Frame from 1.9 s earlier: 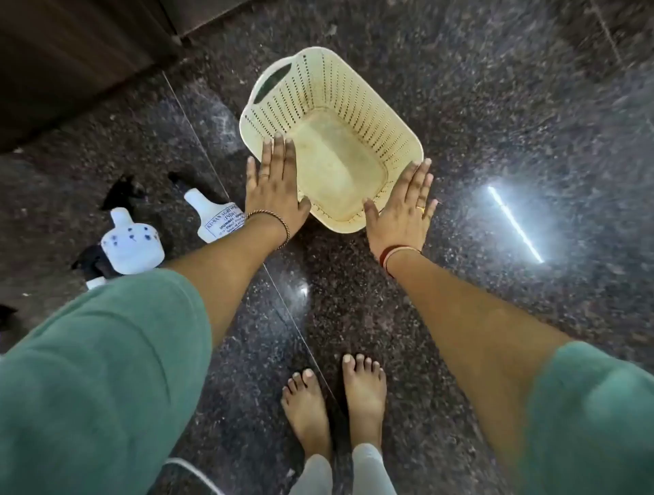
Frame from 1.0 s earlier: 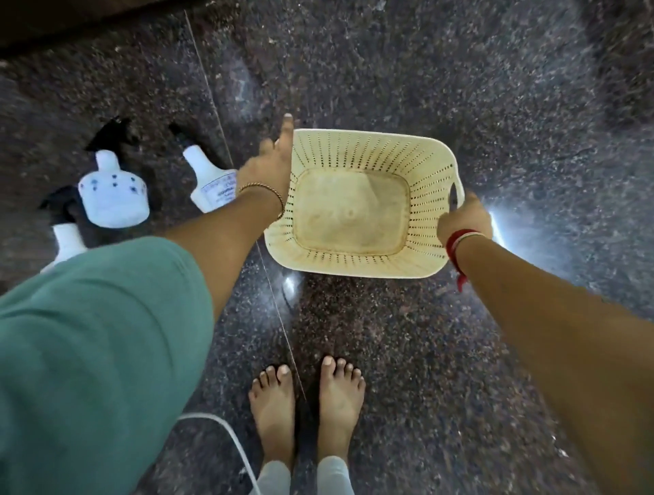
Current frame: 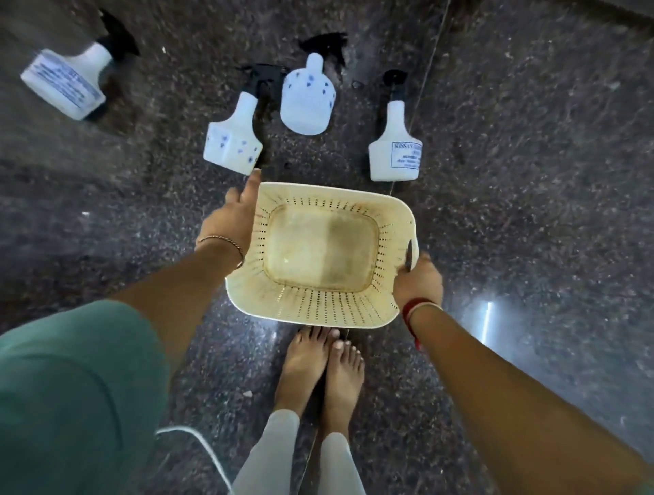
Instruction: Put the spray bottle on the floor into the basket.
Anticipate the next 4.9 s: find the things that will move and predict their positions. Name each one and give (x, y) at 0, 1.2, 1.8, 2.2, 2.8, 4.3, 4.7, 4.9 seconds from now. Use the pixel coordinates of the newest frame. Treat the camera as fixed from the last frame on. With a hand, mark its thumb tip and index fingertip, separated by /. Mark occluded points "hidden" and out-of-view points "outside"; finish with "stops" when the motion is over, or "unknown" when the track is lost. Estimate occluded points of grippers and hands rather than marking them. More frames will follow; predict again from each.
cream plastic basket: (322, 252) (302, 260) stops
white spray bottle with black trigger: (237, 131) (237, 131) (242, 129) (186, 62) (240, 267) (254, 271) stops
white spray bottle with black trigger: (394, 143) (394, 143) (387, 146) (386, 158) (392, 157) (292, 228) (279, 222) (275, 221)
left hand: (239, 216)/(250, 169) (249, 115)/(211, 83) (254, 118)/(234, 113) (193, 32)/(172, 35) (249, 255)/(245, 239) (239, 274)/(268, 258) (242, 274)/(267, 258) (240, 276)/(264, 255)
right hand: (409, 265)/(411, 262) (387, 112)/(436, 89) (380, 112)/(408, 94) (375, 127)/(395, 120) (381, 144)/(402, 137) (257, 241)/(264, 215) (255, 230)/(259, 215) (255, 226)/(254, 211)

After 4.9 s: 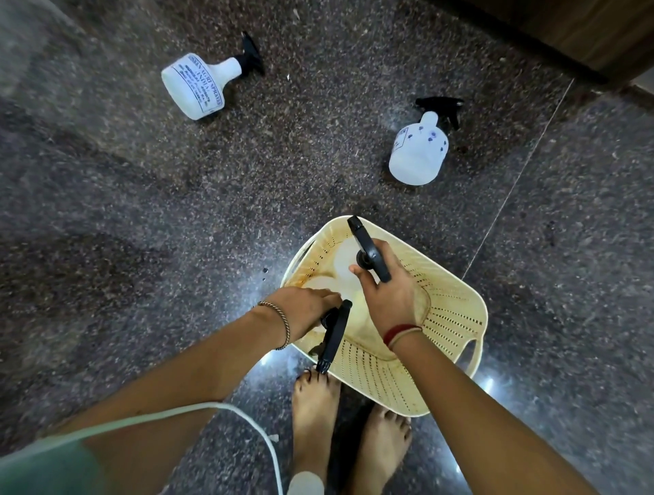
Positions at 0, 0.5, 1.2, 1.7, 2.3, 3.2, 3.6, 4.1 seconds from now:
white spray bottle with black trigger: (358, 260) (371, 270) stops
white spray bottle with black trigger: (203, 82) (203, 82) (203, 82) (203, 82) (203, 82) (203, 82) (204, 75) (284, 73)
left hand: (314, 309)/(341, 292) (321, 312)/(344, 299) (309, 306)/(338, 299) (302, 261)/(341, 262) (329, 143)/(318, 90) (232, 109)/(193, 39) (223, 106)/(189, 70) (300, 96)/(273, 56)
right hand: (354, 264)/(361, 249) (368, 280)/(370, 259) (377, 279)/(365, 255) (402, 283)/(387, 247) (415, 124)/(487, 90) (393, 152)/(415, 130) (392, 152)/(409, 133) (394, 142)/(410, 139)

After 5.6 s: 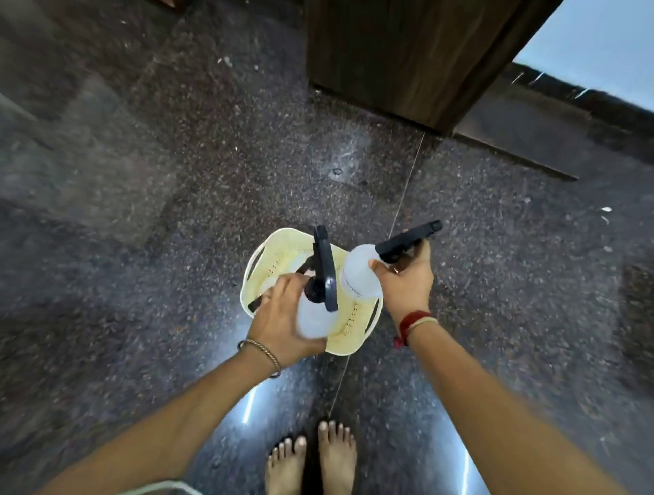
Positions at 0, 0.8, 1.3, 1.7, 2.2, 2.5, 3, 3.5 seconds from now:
white spray bottle with black trigger: (373, 265) (368, 291) (364, 286) (358, 285) (352, 288) (346, 287) stops
white spray bottle with black trigger: (316, 306) (325, 313) (319, 320) (319, 319) (317, 318) (317, 317) (317, 317) (325, 326)
left hand: (326, 341)/(311, 287) (307, 322)/(323, 309) (307, 333)/(320, 322) (310, 321)/(321, 313) (309, 318)/(321, 311) (312, 316)/(316, 323) (296, 321)/(311, 307) (306, 294)/(308, 285)
right hand: (370, 262)/(399, 236) (368, 292)/(396, 267) (363, 291)/(390, 262) (359, 293)/(380, 261) (353, 298)/(372, 267) (349, 299)/(363, 269) (349, 296)/(367, 268) (350, 297)/(375, 271)

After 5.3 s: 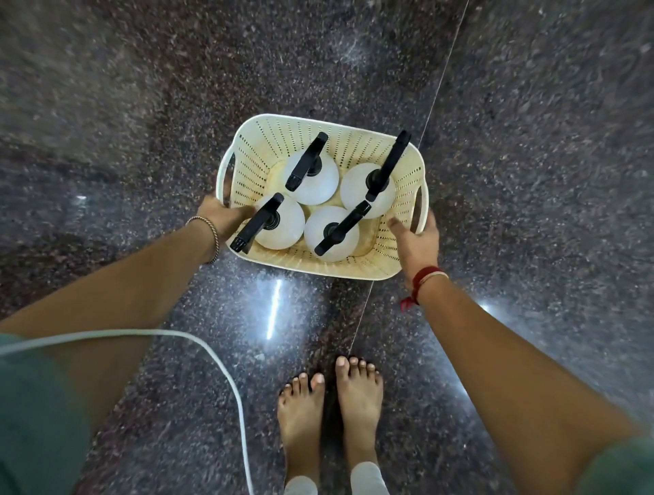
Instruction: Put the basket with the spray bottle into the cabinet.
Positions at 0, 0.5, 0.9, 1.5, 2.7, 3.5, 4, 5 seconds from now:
cream plastic basket: (323, 197) (320, 199) (330, 210) hidden outside outside outside outside
right hand: (389, 218)/(408, 205) (405, 229)/(404, 220) (446, 237)/(435, 226) unknown

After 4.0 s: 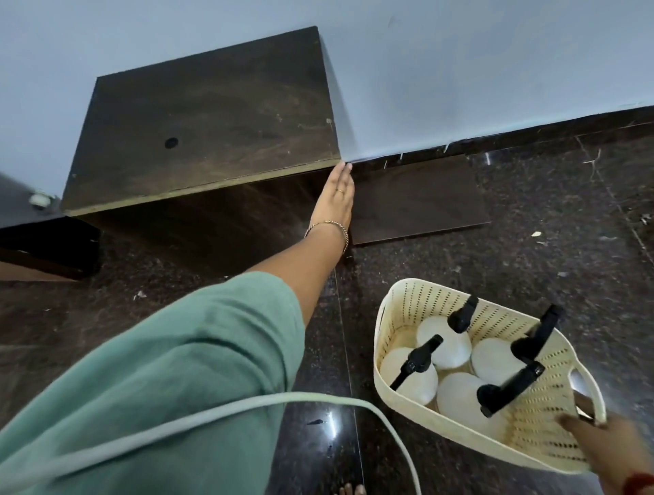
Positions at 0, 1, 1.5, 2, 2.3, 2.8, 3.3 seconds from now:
cream plastic basket: (478, 375) (478, 385) (457, 394) (379, 372) (328, 364) (282, 333) (274, 308)
dark wooden cabinet door: (230, 227) (232, 260) (195, 304) (168, 337) (141, 355) (102, 361) (113, 269)
left hand: (341, 217)/(350, 180) (366, 252)/(356, 239) (299, 371)/(295, 357) (176, 439)/(193, 415) (114, 465)/(130, 435) (44, 435)/(51, 427) (141, 347)/(145, 348)
right hand: (555, 425)/(557, 397) (559, 438)/(557, 412) (542, 437)/(541, 416) (460, 396)/(456, 378) (407, 372)/(399, 359) (357, 335)/(346, 326) (345, 307)/(336, 298)

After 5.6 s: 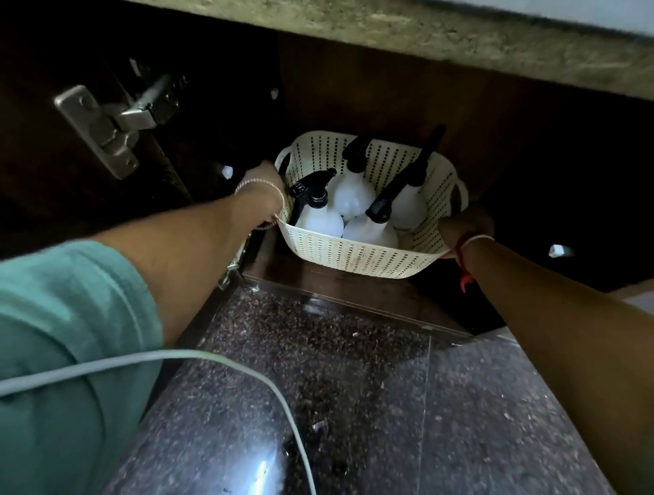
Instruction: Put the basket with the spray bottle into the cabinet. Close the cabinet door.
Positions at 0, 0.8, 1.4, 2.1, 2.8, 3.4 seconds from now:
dark wooden cabinet door: (61, 194) (61, 194) (13, 320) (236, 435) (336, 236) (339, 225)

